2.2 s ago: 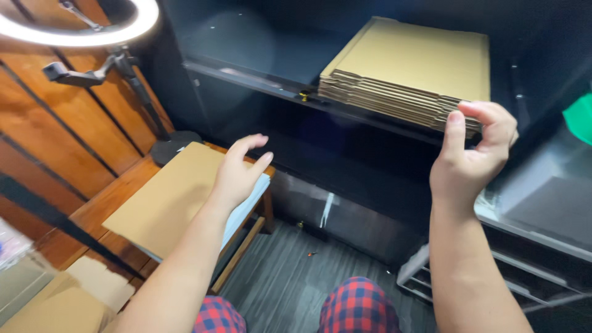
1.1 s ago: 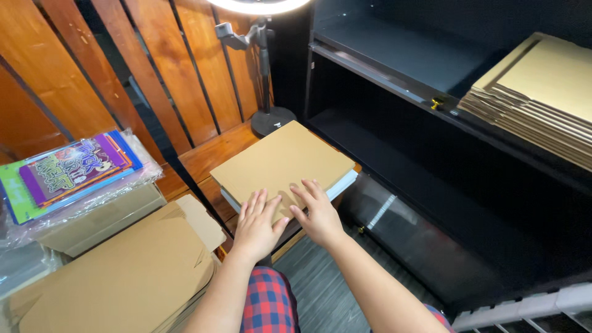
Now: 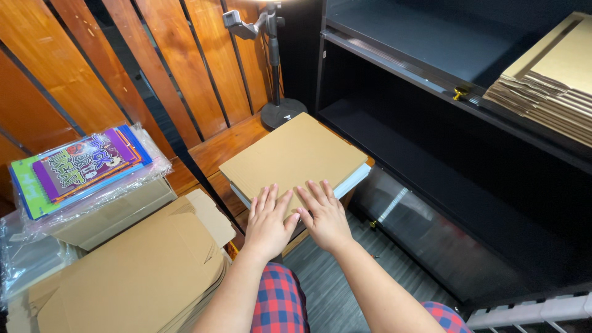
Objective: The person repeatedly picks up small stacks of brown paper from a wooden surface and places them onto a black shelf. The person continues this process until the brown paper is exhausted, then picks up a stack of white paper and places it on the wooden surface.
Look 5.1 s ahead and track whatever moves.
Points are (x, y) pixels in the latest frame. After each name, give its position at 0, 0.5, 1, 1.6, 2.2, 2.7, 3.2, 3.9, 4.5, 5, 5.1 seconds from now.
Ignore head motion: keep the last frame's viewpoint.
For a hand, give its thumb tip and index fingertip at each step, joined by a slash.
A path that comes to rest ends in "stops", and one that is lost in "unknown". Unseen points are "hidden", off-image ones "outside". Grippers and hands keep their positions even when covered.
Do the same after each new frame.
flat brown cardboard sheet: (293, 161) (293, 161) (294, 169) (296, 170) (295, 169) (294, 171) (296, 171) (296, 169) (296, 169) (300, 158) (304, 146)
left hand: (298, 214)/(291, 192) (299, 213)/(292, 195) (240, 177)/(224, 167) (242, 179)/(222, 167) (242, 196)/(224, 186) (249, 208)/(232, 207) (268, 202)/(244, 187) (270, 203)/(249, 187) (269, 205)/(245, 189) (272, 202)/(247, 188) (275, 199)/(251, 179)
right hand: (298, 209)/(298, 189) (298, 211)/(301, 190) (299, 216)/(332, 195) (302, 213)/(330, 195) (320, 205)/(339, 187) (328, 201)/(342, 185) (326, 201)/(345, 178) (328, 200)/(344, 178) (331, 206)/(349, 186) (340, 196)/(353, 177) (347, 186)/(360, 166)

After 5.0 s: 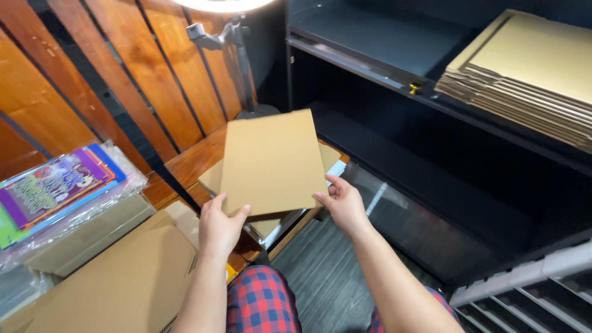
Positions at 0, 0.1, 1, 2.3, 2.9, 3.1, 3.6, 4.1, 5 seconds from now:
flat brown cardboard sheet: (272, 162) (274, 150) (506, 30) (582, 56) (581, 55) (582, 54) (580, 54) (584, 56) (550, 56)
left hand: (249, 207)/(224, 196) (251, 204)/(227, 186) (433, 80)/(418, 54) (505, 73)/(492, 51) (507, 72)/(494, 51) (507, 72)/(495, 51) (493, 67)/(492, 50) (492, 68)/(492, 50) (308, 186)/(300, 170)
right hand: (315, 194)/(326, 176) (320, 184)/(331, 164) outside outside outside outside outside outside (510, 138)/(525, 132)

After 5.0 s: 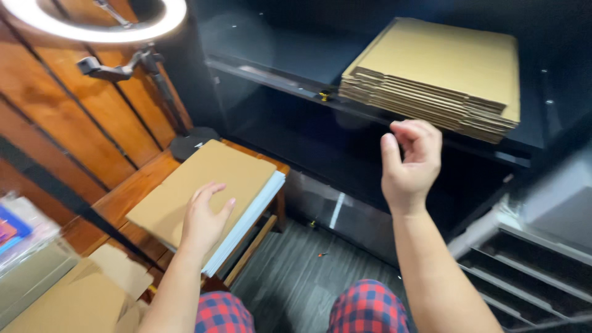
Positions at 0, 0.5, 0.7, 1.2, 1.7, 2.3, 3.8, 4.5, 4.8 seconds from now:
left hand: (233, 202)/(224, 187) (204, 239)/(191, 226) (202, 243)/(192, 228) (196, 242)/(190, 226) (196, 239)/(191, 223) (200, 240)/(191, 223) (147, 217)/(129, 214) (169, 243)/(149, 238) (178, 240)/(150, 234)
right hand: (386, 133)/(395, 126) (243, 213)/(247, 200) (225, 226)/(228, 206) (214, 227)/(219, 206) (214, 227)/(219, 206) (216, 227)/(220, 206) (229, 228)/(248, 208) (243, 215)/(256, 190) (249, 211)/(267, 188)

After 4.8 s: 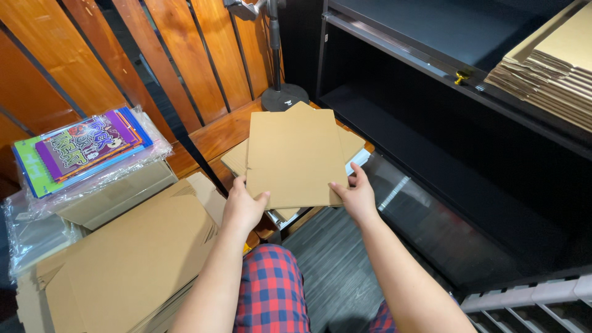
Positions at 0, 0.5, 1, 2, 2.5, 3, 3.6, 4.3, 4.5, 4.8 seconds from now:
flat brown cardboard sheet: (295, 157) (293, 158) (293, 157) (296, 151) (334, 101) (498, 21) outside outside stops
left hand: (268, 193)/(243, 180) (266, 191)/(245, 177) (270, 191)/(246, 176) (281, 191)/(256, 174) (318, 156)/(290, 129) (471, 93)/(449, 54) outside (590, 68)/(573, 38) (574, 66)/(559, 42) (574, 64)/(561, 39)
right hand: (332, 183)/(353, 164) (327, 187)/(344, 167) (328, 187)/(344, 168) (337, 181)/(345, 169) (390, 146)/(399, 130) (572, 110)/outside outside outside outside outside

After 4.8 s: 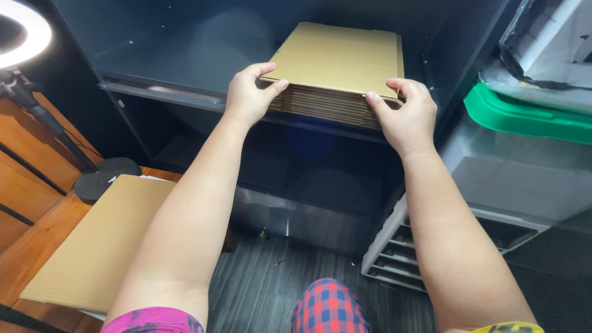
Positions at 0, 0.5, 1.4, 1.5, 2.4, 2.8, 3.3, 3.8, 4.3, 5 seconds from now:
left hand: (287, 81)/(273, 65) (287, 80)/(276, 64) (274, 89)/(251, 58) (262, 105)/(238, 73) (139, 294)/(122, 283) (143, 291)/(127, 278) (139, 293)/(123, 279) (141, 292)/(126, 274) stops
right hand: (372, 96)/(389, 82) (370, 94)/(387, 80) (380, 96)/(397, 86) (376, 105)/(390, 97) (201, 255)/(199, 253) (156, 275)/(159, 253) (144, 281)/(145, 258) (145, 280)/(146, 256) (145, 279)/(147, 255) (148, 280)/(153, 256)

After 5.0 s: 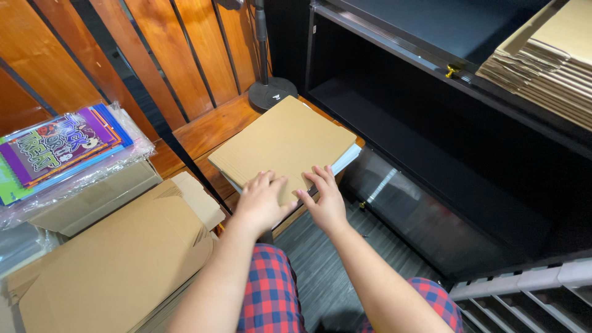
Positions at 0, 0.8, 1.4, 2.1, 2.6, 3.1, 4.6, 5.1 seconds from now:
flat brown cardboard sheet: (282, 147) (286, 152) (286, 155) (286, 154) (286, 153) (286, 153) (537, 14) outside
left hand: (295, 201)/(286, 177) (233, 157)/(216, 148) (246, 187)/(215, 176) (256, 195)/(230, 182) (257, 192)/(235, 176) (257, 192)/(235, 177) (455, 93)/(421, 50) (575, 59)/(540, 18)
right hand: (297, 191)/(305, 174) (300, 198)/(319, 181) (312, 193)/(332, 170) (330, 182)/(341, 167) (330, 186)/(336, 171) (330, 185)/(335, 170) outside outside

